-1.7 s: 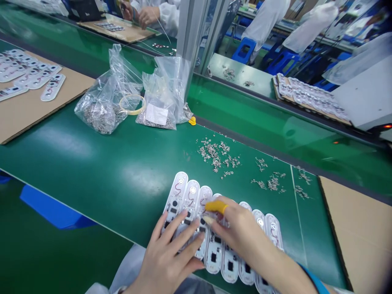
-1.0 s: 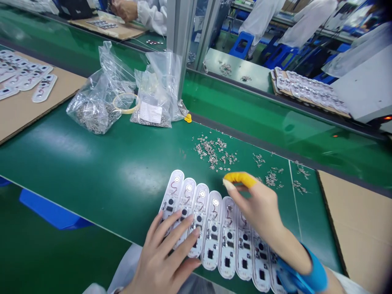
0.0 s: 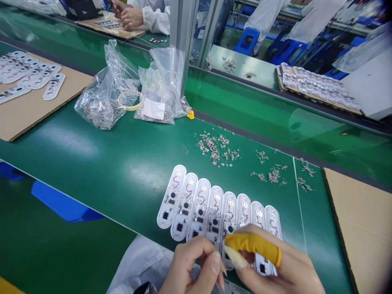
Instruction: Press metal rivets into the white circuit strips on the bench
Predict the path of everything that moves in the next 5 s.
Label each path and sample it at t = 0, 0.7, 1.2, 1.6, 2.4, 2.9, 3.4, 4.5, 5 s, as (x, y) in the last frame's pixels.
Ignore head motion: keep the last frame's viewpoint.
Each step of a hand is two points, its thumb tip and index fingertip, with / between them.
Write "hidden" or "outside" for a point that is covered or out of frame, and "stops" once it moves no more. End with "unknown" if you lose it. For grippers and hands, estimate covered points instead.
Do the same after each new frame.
left hand: (219, 250)/(216, 279) (219, 255)/(222, 247) (216, 256)/(222, 251) (216, 255)/(221, 252) (219, 259)/(224, 256) (222, 260)/(226, 270) (247, 273)/(244, 288) (239, 275)/(236, 257) (237, 253)/(231, 259)
right hand: (231, 246)/(229, 250) (227, 220)/(226, 242) (221, 168)/(227, 171) (227, 169)/(226, 169) (249, 172)/(246, 178) unknown

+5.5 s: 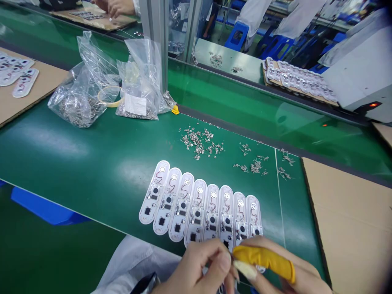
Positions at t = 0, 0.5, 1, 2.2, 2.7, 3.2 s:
small metal rivet: hidden hidden hidden (233, 224) (261, 264) (265, 261)
left hand: (239, 264)/(233, 285) (233, 259)/(233, 247) (236, 257)/(234, 247) (228, 225)/(228, 231) (263, 254)/(250, 274) (270, 259)/(256, 278)

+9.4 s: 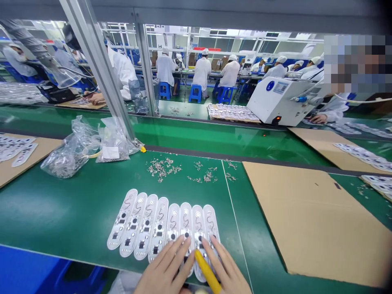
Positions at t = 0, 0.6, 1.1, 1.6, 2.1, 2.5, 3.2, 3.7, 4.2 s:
pair of white circuit strips: (128, 222) (128, 222) (128, 222) (128, 222) (128, 222) (130, 222) (177, 163) (197, 138) (192, 138)
pair of white circuit strips: (153, 229) (153, 229) (153, 229) (153, 229) (153, 229) (150, 230) (198, 168) (221, 139) (208, 135)
pair of white circuit strips: (179, 237) (190, 196) (198, 169) (197, 136) (173, 129) stops
pair of white circuit strips: (206, 239) (225, 206) (243, 175) (209, 135) (185, 127) stops

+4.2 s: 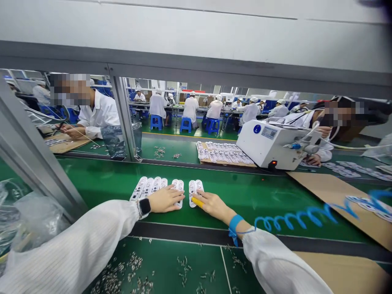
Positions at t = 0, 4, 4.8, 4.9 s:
pair of white circuit strips: (197, 194) (81, 212) stops
left hand: (178, 209)/(184, 200) outside unknown

